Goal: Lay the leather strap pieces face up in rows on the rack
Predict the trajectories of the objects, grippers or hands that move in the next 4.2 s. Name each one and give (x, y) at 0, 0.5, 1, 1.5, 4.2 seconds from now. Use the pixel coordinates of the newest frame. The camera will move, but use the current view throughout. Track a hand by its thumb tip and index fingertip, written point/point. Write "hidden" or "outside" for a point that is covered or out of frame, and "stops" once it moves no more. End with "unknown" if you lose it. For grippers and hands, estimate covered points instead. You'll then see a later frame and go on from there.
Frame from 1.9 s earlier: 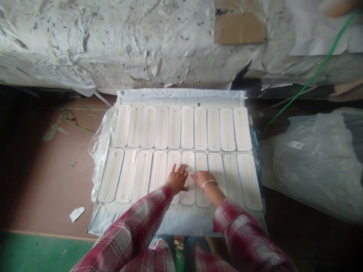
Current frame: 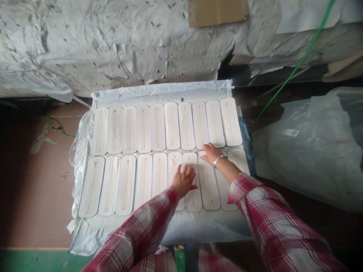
left hand: (196, 188)/(193, 170) (199, 187)/(197, 166) (200, 188)/(201, 168) (201, 186)/(200, 165) (110, 190)/(113, 195)
right hand: (202, 156)/(202, 151) (204, 154)/(205, 153) (214, 152)/(211, 148) (209, 164)/(206, 156) (142, 130)/(148, 120)

